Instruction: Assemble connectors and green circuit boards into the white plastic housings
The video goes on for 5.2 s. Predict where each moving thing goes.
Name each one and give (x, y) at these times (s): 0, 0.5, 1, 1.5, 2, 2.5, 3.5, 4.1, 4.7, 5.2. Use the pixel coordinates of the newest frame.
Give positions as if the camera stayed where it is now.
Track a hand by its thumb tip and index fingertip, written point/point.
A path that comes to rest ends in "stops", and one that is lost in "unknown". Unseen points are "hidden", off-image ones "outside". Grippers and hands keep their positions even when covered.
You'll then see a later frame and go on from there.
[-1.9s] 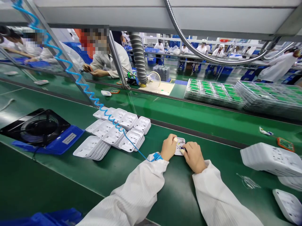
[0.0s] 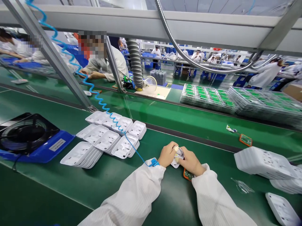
white plastic housing: (177, 158) (175, 159) (176, 159) (176, 159) (176, 159) (176, 159) (200, 118) stops
orange-rimmed green circuit board with wired connector: (246, 140) (246, 140) (246, 140) (246, 140) (246, 140) (246, 140) (194, 126) (174, 167) (176, 177) (176, 166)
left hand: (176, 148)/(179, 147) (176, 148)/(179, 147) (176, 149)/(179, 148) (175, 149)/(179, 148) (176, 149)/(179, 148) (176, 149)/(179, 148) (177, 149)/(179, 145) (174, 146)/(177, 145) (181, 159)/(180, 157) (178, 155)/(181, 151)
right hand: (178, 158)/(178, 153) (178, 157)/(178, 152) (178, 157)/(178, 153) (178, 156)/(178, 153) (178, 157)/(178, 153) (177, 157)/(178, 152) (193, 129)/(200, 126) (186, 160)/(191, 163) (186, 151)/(182, 150) (187, 153)/(184, 152)

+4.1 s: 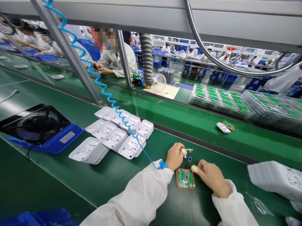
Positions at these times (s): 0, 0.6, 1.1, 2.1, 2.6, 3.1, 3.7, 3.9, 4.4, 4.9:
orange-rimmed green circuit board with wired connector: (185, 178) (188, 190) (188, 177) (189, 176) (184, 174) (189, 175) (194, 178) (193, 182) (197, 181) (207, 180)
white plastic housing: (145, 127) (145, 127) (145, 127) (145, 127) (145, 127) (149, 126) (177, 148) (179, 152) (186, 159) (186, 161)
left hand: (182, 150)/(185, 149) (189, 165)/(188, 163) (186, 161)/(189, 156) (185, 160)/(187, 162) (167, 136)/(166, 133) (152, 132)/(152, 131) (174, 146)/(175, 143) (173, 147)/(174, 147) (181, 158)/(187, 150) (186, 155)/(187, 152)
right hand: (194, 166)/(199, 170) (195, 157)/(190, 155) (196, 159)/(193, 159) (193, 160)/(190, 163) (191, 156)/(195, 157) (191, 155)/(193, 157) (193, 158)/(190, 154) (190, 160)/(185, 156) (195, 159)/(189, 154) (192, 157)/(190, 153)

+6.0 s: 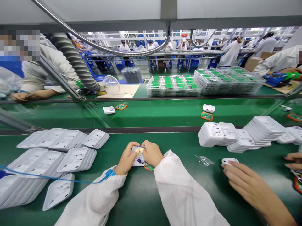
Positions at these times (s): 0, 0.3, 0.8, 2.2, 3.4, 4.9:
white plastic housing: (138, 156) (137, 156) (119, 160) (109, 160) (98, 169) (85, 121)
white plastic housing: (59, 191) (59, 191) (59, 191) (59, 191) (59, 191) (67, 187)
left hand: (139, 150)/(139, 146) (138, 150)/(141, 145) (132, 147)/(136, 147) (127, 148)/(133, 144) (130, 149)/(137, 148) (64, 192)/(53, 184)
right hand: (146, 149)/(143, 147) (145, 148)/(142, 147) (136, 155)/(136, 157) (138, 156)/(138, 152) (137, 159)/(137, 153) (144, 148)/(142, 146)

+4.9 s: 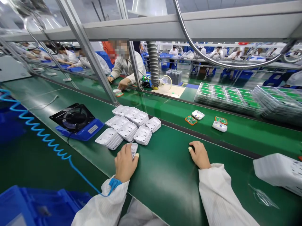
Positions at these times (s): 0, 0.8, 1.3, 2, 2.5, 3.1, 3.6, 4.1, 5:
white plastic housing: (133, 150) (166, 135) stops
orange-rimmed green circuit board with wired connector: hidden (258, 137) (258, 137) (258, 137) (258, 137) (258, 137) (234, 133) (217, 132) (184, 176)
left hand: (135, 152)/(130, 144) (180, 145)/(181, 133) (195, 153)/(196, 142) (189, 147)/(192, 143) (187, 145)/(189, 148) (188, 145)/(188, 150) (190, 154)/(190, 156) (188, 150)/(190, 151) (186, 159)/(184, 157)
right hand: (191, 148)/(189, 145) (192, 147)/(189, 145) (192, 143)/(190, 139) (190, 142)/(189, 139) (188, 144)/(185, 143) (189, 143)/(183, 144) (222, 132)/(227, 129) (218, 130)/(222, 132) (195, 152)/(193, 153)

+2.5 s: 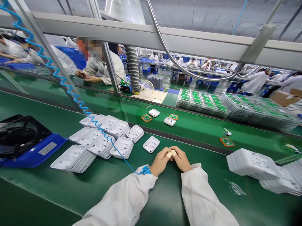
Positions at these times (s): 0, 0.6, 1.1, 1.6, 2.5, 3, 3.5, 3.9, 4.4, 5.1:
white plastic housing: (151, 144) (151, 144) (151, 144) (151, 144) (151, 144) (151, 144) (151, 144) (151, 144) (153, 143) (173, 159)
orange-rimmed green circuit board with wired connector: (227, 142) (227, 142) (211, 135) (197, 135) (168, 188) (166, 178) (169, 177) (171, 178) (168, 176) (178, 179)
left hand: (172, 153)/(173, 155) (172, 153)/(172, 158) (175, 162)/(175, 164) (173, 157)/(175, 158) (171, 168)/(170, 166) (172, 159)/(173, 163) (173, 159)/(174, 165) (173, 160)/(174, 165) (154, 141)/(155, 137) (165, 160)/(170, 147)
right hand: (172, 151)/(169, 151) (173, 150)/(168, 152) (201, 135)/(205, 132) (198, 133)/(201, 135) (179, 158)/(178, 160) (179, 162)/(176, 163) (179, 162)/(177, 164) (178, 163)/(176, 166) (179, 157)/(183, 158) (180, 160)/(176, 155)

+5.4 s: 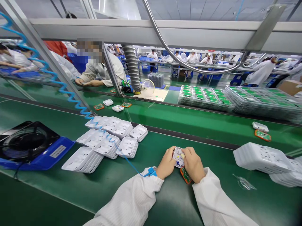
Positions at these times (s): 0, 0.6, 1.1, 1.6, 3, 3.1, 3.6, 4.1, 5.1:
white plastic housing: (179, 157) (177, 161) (176, 160) (176, 160) (177, 163) (177, 165) (174, 165) (178, 115) (178, 115)
orange-rimmed green circuit board with wired connector: (185, 175) (189, 162) stops
white plastic housing: (127, 146) (127, 146) (127, 146) (127, 146) (127, 146) (127, 146) (127, 146) (127, 146) (152, 145)
left hand: (173, 161)/(178, 148) (172, 156)/(176, 153) (172, 153)/(175, 152) (172, 153)/(176, 152) (174, 155)/(179, 151) (175, 156)/(180, 152) (172, 152)/(175, 147) (159, 144)/(160, 139) (161, 148)/(163, 146)
right hand: (186, 155)/(181, 152) (183, 156)/(181, 152) (179, 159)/(177, 160) (179, 160)/(177, 161) (182, 161)/(186, 155) (181, 164)/(181, 154) (181, 166)/(180, 161) (183, 145)/(183, 139) (181, 150)/(178, 147)

